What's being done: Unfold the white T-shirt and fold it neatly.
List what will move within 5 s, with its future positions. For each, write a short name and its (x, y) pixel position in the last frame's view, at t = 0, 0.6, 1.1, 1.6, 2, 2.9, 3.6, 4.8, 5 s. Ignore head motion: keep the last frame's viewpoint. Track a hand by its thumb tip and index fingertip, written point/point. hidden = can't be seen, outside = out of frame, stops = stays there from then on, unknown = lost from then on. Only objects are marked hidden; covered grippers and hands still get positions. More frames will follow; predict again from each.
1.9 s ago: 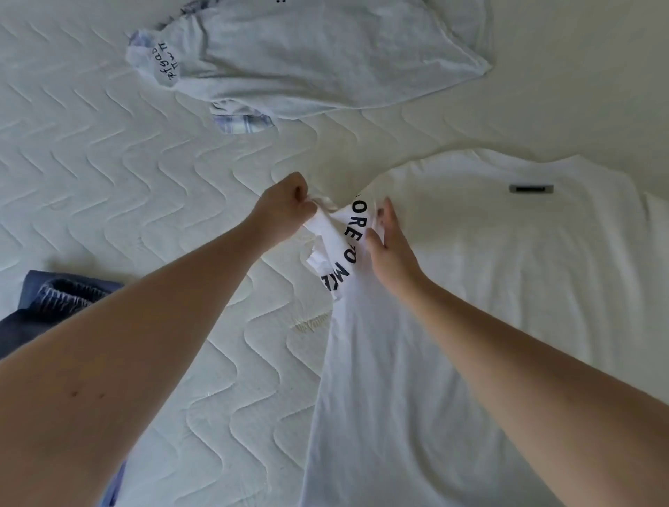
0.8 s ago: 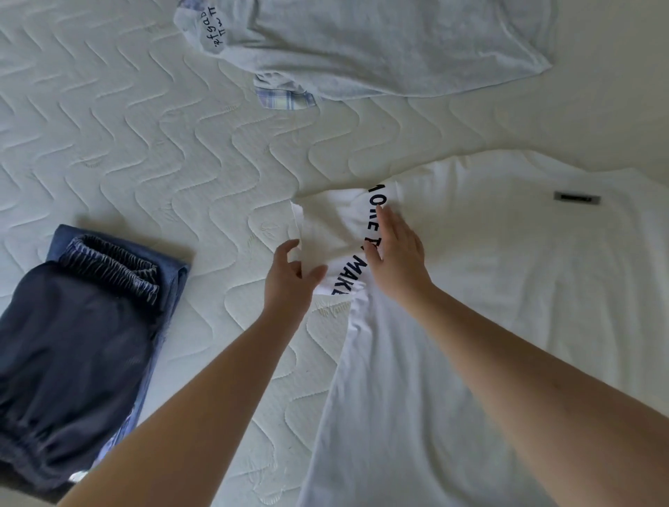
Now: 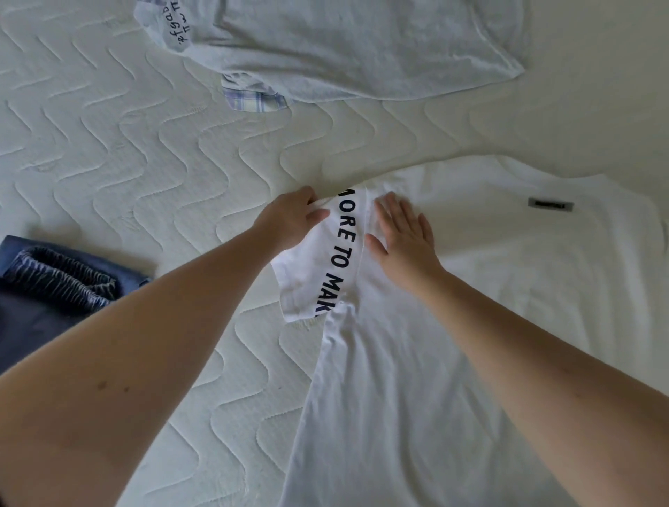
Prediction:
white T-shirt with black sleeve lettering: (533, 392) (528, 378) (515, 366) (501, 364) (490, 371) (508, 355) (528, 348) (610, 364) (613, 360)
left hand: (326, 209)/(310, 209) (374, 188)/(359, 176) (404, 163)/(395, 168) (397, 163)/(383, 157) (484, 227)/(494, 195) (630, 201)/(608, 191) (636, 183)/(616, 179) outside outside
right hand: (371, 233)/(380, 199) (407, 220)/(415, 185) (479, 164)/(491, 151) (490, 157)/(518, 124) (523, 221)/(538, 194) outside outside outside outside

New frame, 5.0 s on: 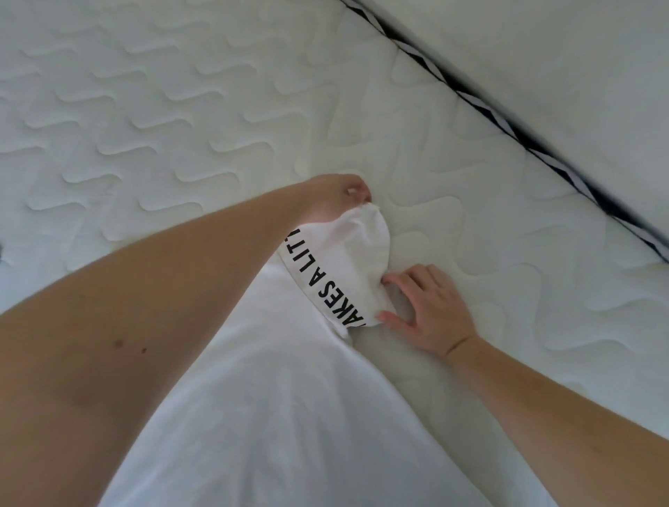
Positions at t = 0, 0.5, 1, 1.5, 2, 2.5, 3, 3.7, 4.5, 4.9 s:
white T-shirt with black sleeve lettering: (214, 429) (195, 412) (190, 401) (174, 432) (170, 491) (190, 482) (204, 490) (204, 482) (211, 480) (208, 478)
left hand: (363, 194)/(367, 194) (358, 191)/(362, 199) (385, 207)/(361, 196) (339, 228)/(356, 214) (279, 243)/(302, 249) (345, 202)/(359, 192) (289, 279)/(286, 244) (286, 250)/(275, 212) (200, 232)/(186, 230) (137, 264)/(132, 263)
right hand: (379, 306)/(390, 279) (372, 311)/(388, 283) (373, 311)/(392, 285) (383, 302)/(392, 284) (323, 332)/(339, 296) (391, 308)/(394, 306) (334, 331)/(334, 292) (353, 344)/(369, 297) stops

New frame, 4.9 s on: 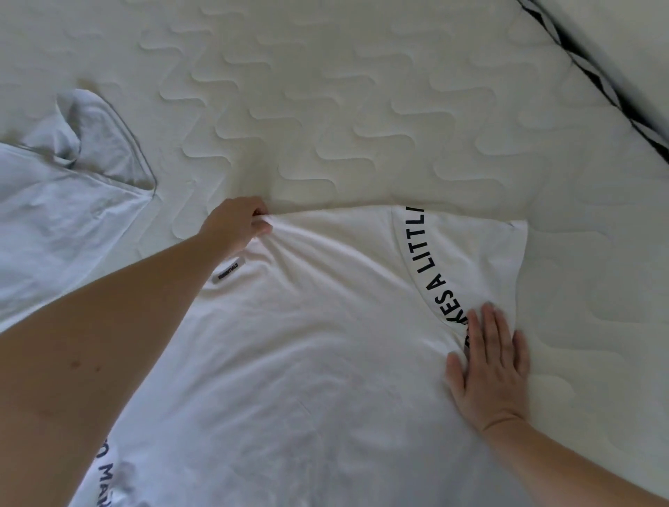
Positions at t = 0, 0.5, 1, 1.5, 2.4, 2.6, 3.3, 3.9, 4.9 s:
white T-shirt with black sleeve lettering: (282, 429) (286, 422) (291, 441) (303, 445) (308, 464) (304, 477) (298, 473) (298, 473) (294, 465)
left hand: (267, 225)/(263, 223) (414, 210)/(406, 204) (356, 263)/(352, 230) (214, 366)/(193, 334) outside outside outside outside (77, 464)/(79, 436)
right hand: (456, 353)/(478, 312) (456, 354)/(477, 312) (457, 352)/(477, 313) (238, 336)/(234, 297) outside/(313, 504) outside outside (171, 499)/(166, 455) (151, 358)/(136, 363)

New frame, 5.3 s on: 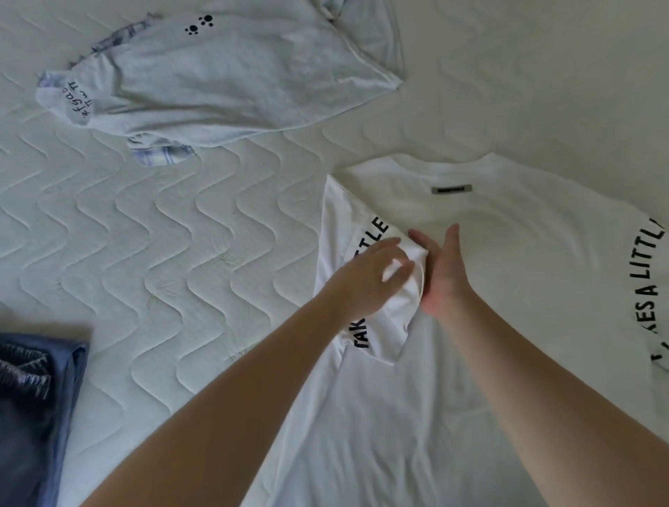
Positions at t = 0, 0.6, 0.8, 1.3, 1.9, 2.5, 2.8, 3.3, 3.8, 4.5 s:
white T-shirt with black sleeve lettering: (481, 371) (477, 363) (475, 363) (476, 362) (486, 366) (496, 365) (490, 366) (487, 372) (483, 358) (485, 360)
left hand: (407, 266)/(405, 263) (333, 192)/(329, 188) (332, 183)/(328, 182) (340, 179)/(329, 175) (331, 187)/(318, 174) (327, 442)/(309, 446) outside outside outside outside
right hand: (451, 223)/(406, 231) (430, 263)/(430, 272) (441, 260)/(440, 267) (463, 268)/(463, 286) (461, 294)/(471, 316) (346, 393)/(343, 403) (332, 458)/(328, 457) outside outside outside

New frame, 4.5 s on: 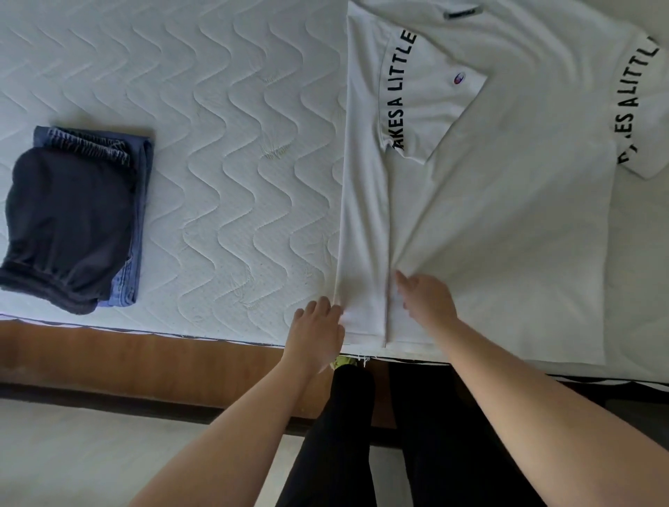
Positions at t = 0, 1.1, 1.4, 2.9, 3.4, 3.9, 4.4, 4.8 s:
white T-shirt with black sleeve lettering: (476, 178) (488, 161) (487, 159) (482, 146) (480, 161) (482, 164) (480, 174) (479, 174)
left hand: (335, 322)/(337, 307) (391, 136)/(400, 129) (418, 130)/(414, 127) (375, 19)/outside (388, 150)/(391, 141) (381, 171)/(386, 150) (370, 290)/(373, 258) (367, 291)/(370, 275)
right hand: (396, 272)/(401, 298) (467, 55)/(470, 63) (463, 68)/(476, 72) (425, 141)/(441, 155) (417, 149)/(421, 160) (420, 184)/(422, 193) (383, 323)/(386, 337) (390, 294)/(406, 304)

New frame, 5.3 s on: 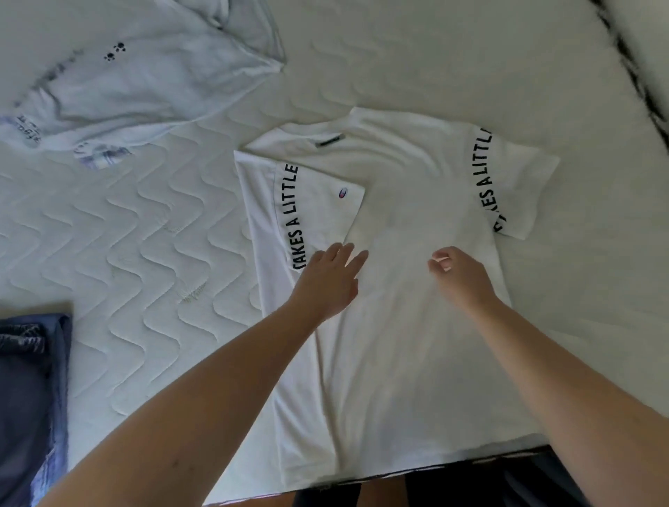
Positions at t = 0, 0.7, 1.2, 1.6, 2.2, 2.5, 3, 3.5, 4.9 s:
white T-shirt with black sleeve lettering: (382, 293) (396, 262) (417, 234) (412, 235) (383, 252) (381, 251) (373, 247) (365, 247) (378, 267)
left hand: (354, 279)/(363, 248) (456, 210)/(459, 170) (455, 205)/(461, 172) (437, 101)/(441, 138) (421, 146)/(400, 151) (406, 173)/(403, 170) (380, 155)/(375, 155) (365, 158)/(360, 166) (441, 253)/(436, 278)
right hand: (431, 261)/(433, 258) (527, 183)/(541, 178) (533, 144)/(536, 148) (451, 168)/(454, 163) (429, 256)/(434, 223) (442, 246)/(440, 236) (401, 232)/(404, 222) (385, 239)/(390, 231) (466, 321)/(471, 284)

